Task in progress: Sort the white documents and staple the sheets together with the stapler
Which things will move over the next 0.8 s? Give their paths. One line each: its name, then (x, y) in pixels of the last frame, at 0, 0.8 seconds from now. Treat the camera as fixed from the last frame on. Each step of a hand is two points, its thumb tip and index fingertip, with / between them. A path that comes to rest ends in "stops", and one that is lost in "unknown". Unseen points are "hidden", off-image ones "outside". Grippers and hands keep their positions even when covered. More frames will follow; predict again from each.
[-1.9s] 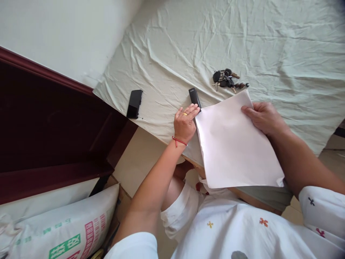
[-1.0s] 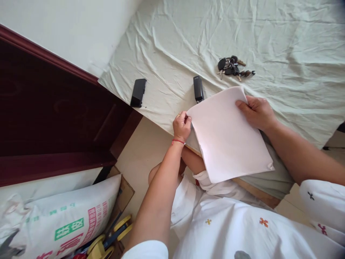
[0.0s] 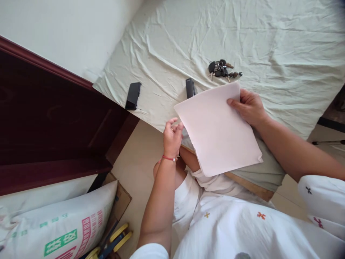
stack of white paper sheets: (218, 129) (222, 140)
left hand: (184, 121)/(179, 121) (206, 164)/(202, 171)
right hand: (225, 101)/(226, 98) (223, 107)/(225, 106)

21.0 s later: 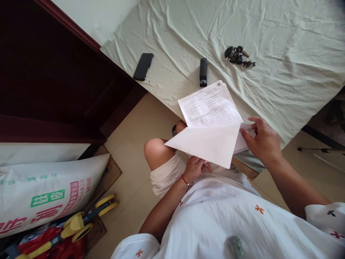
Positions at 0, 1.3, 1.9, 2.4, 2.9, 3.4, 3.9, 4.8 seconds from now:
stack of white paper sheets: (211, 126) (216, 125) (218, 128) (217, 130) (219, 129) (221, 130) (220, 129) (218, 128)
right hand: (243, 130)/(249, 119) (221, 114)/(218, 115) (193, 101)/(191, 103) (191, 101)/(189, 105) (189, 102)/(185, 104) (193, 100)/(192, 105) (191, 103)/(187, 103) (223, 95)/(229, 88)

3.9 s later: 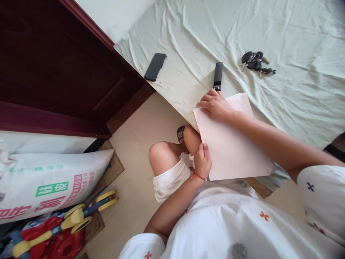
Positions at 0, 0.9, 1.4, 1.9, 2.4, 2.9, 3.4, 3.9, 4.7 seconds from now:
stack of white paper sheets: (232, 139) (229, 137) (228, 137) (227, 138) (224, 135) (226, 116) (248, 66) (241, 93) (242, 124)
left hand: (206, 143)/(208, 150) (203, 140)/(206, 148) (202, 140)/(207, 147) (199, 138)/(204, 143) (206, 133)/(210, 138) (213, 133)/(214, 136) (211, 98)/(206, 99) (225, 109)/(220, 107) (220, 96)/(217, 89)
right hand: (202, 108)/(197, 108) (238, 103)/(245, 96) (243, 110)/(248, 110) (249, 115)/(252, 122) (244, 122)/(245, 122) (247, 117)/(242, 109) (253, 78)/(250, 68) (261, 89)/(258, 99) (262, 94)/(259, 88)

